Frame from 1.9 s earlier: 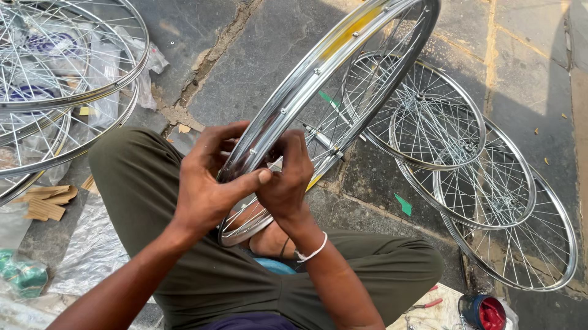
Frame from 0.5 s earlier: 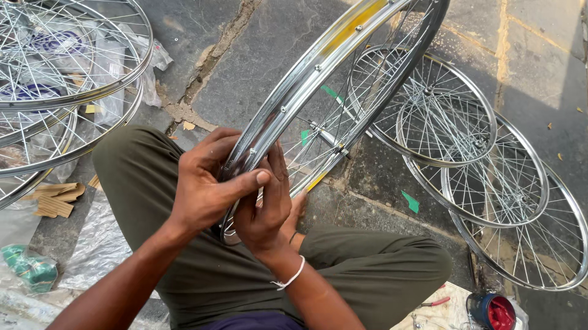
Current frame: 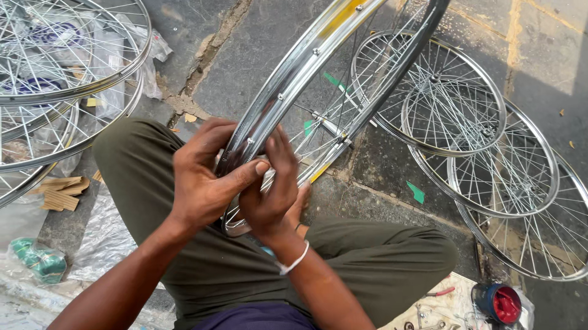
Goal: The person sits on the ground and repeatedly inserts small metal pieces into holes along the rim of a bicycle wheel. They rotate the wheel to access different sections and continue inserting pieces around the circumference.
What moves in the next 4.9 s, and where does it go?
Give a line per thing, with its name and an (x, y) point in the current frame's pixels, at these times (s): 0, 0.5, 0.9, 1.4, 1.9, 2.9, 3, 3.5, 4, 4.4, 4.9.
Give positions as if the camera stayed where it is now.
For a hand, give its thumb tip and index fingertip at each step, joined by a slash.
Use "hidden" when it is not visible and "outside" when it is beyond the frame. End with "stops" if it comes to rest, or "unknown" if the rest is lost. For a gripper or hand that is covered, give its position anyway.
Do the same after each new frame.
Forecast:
small round metal spoke key: (265, 151) (263, 141) (262, 134) (268, 139) (270, 139) (276, 138) (263, 144) (269, 149) (271, 141) (272, 151) (281, 146)
left hand: (265, 164)/(254, 132) (262, 153)/(246, 125) (261, 154)/(246, 138) (263, 157)/(256, 125) (265, 160)/(257, 133) (261, 161)/(242, 126) (256, 168)/(237, 137) (260, 165)/(247, 136) (264, 173)/(266, 140) (261, 158)/(251, 130) (265, 178)/(269, 141)
right hand: (252, 156)/(273, 133) (246, 145)/(267, 134) (263, 158)/(256, 132) (268, 155)/(275, 114) (259, 147)/(264, 129) (278, 148)/(278, 128) (267, 172)/(265, 138) (259, 165)/(258, 133) (247, 152)/(276, 137) (252, 155)/(276, 148) (271, 153)/(286, 136)

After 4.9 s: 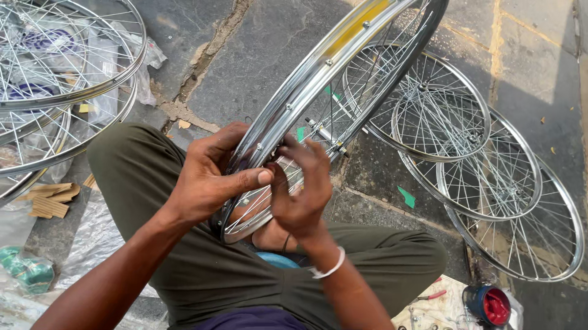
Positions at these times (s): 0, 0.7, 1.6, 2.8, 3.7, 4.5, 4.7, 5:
small round metal spoke key: (277, 149) (268, 145) (270, 148) (269, 144) (251, 138) (256, 144) stops
left hand: (262, 180)/(266, 145) (263, 163)/(252, 137) (264, 166)/(258, 137) (266, 161)/(255, 148) (250, 157)/(230, 130) (255, 172)/(237, 129) (256, 165)/(241, 128) (256, 165)/(237, 133)
right hand: (267, 156)/(282, 139) (269, 144)/(277, 132) (267, 168)/(267, 136) (268, 163)/(265, 135) (249, 160)/(247, 123) (254, 146)/(269, 114) (256, 161)/(264, 147) (274, 161)/(274, 152)

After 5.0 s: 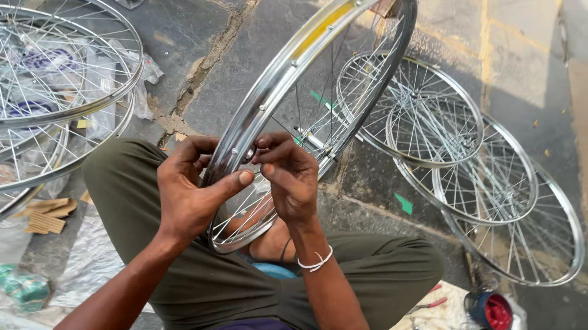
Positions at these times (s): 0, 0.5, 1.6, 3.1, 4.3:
chrome bicycle wheel with yellow label: (314, 124) (293, 124) (305, 127) stops
left hand: (248, 175)/(229, 145) (247, 191)/(246, 147) (250, 178)/(234, 147) (250, 183)/(247, 150) (250, 187)/(235, 150)
right hand: (265, 171)/(265, 163) (249, 168)/(266, 149) (250, 169)/(268, 160) (246, 169)/(252, 153) (258, 179)/(253, 159)

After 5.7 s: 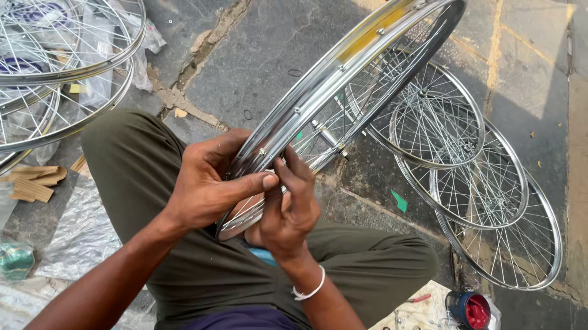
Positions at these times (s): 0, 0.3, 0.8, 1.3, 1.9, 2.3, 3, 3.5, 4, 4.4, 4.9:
chrome bicycle wheel with yellow label: (335, 117) (344, 109) (349, 117) (348, 117) (345, 111) (346, 114) (343, 112) (349, 103) (352, 111) (339, 118) (352, 118)
small round metal spoke key: hidden hidden hidden hidden hidden hidden hidden hidden (291, 148) (306, 142) (274, 144)
left hand: (273, 178)/(275, 145) (269, 165)/(257, 134) (272, 171)/(255, 133) (271, 169)/(261, 139) (285, 177)/(280, 144) (279, 171)/(264, 136) (274, 186)/(276, 156) (278, 172)/(263, 129) (278, 169)/(262, 136) (285, 141)/(269, 100) (270, 161)/(259, 126)
right hand: (275, 166)/(286, 148) (270, 147)/(286, 144) (266, 155)/(289, 146) (261, 162)/(280, 151) (268, 165)/(293, 149) (273, 161)/(292, 155) (267, 170)/(284, 149) (262, 154)/(284, 144) (271, 147)/(288, 129) (298, 147)/(308, 132) (278, 154)/(286, 131)

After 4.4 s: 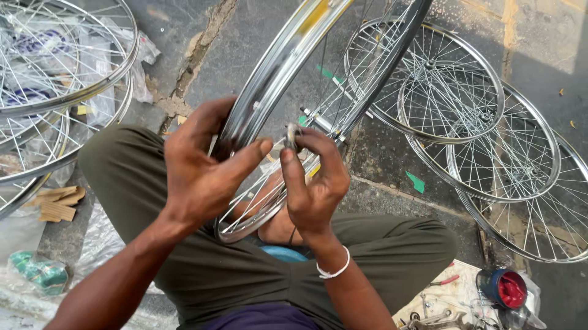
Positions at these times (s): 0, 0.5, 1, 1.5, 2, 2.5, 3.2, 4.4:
chrome bicycle wheel with yellow label: (322, 108) (338, 106) (335, 105) (325, 110) (328, 107) (330, 107) (335, 96) (335, 101)
small round metal spoke key: (292, 138) (261, 144) (267, 141) hidden hidden hidden hidden (300, 122)
left hand: (268, 140)/(247, 100) (257, 162)/(242, 127) (263, 170)/(254, 127) (266, 167)/(260, 126) (259, 166)/(236, 126) (264, 176)/(259, 136) (271, 177)/(255, 133) (263, 149)/(243, 113)
right hand: (284, 144)/(293, 127) (266, 153)/(271, 128) (256, 152)/(279, 120) (251, 148)/(270, 133) (244, 153)/(269, 141) (252, 159)/(269, 146) (271, 150)/(286, 136) (289, 138)/(299, 116)

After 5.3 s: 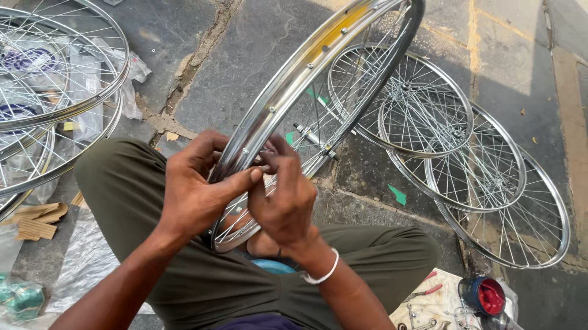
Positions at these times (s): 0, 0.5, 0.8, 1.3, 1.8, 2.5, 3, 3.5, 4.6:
small round metal spoke key: (262, 157) (265, 152) (268, 145) (263, 147) (266, 149) (268, 154) (276, 144) (276, 136) (258, 138)
left hand: (259, 165)/(249, 139) (256, 175)/(262, 136) (259, 168)/(246, 156) (255, 166)/(248, 148) (258, 168)/(258, 136) (261, 175)/(260, 144) (269, 166)/(265, 142) (273, 154)/(250, 120) (255, 158)/(237, 129)
right hand: (257, 164)/(273, 152) (256, 167)/(272, 151) (259, 159)/(276, 143) (263, 164)/(269, 138) (268, 163)/(280, 132) (259, 165)/(277, 139) (260, 166)/(277, 149) (269, 153)/(277, 125) (260, 159)/(261, 131)

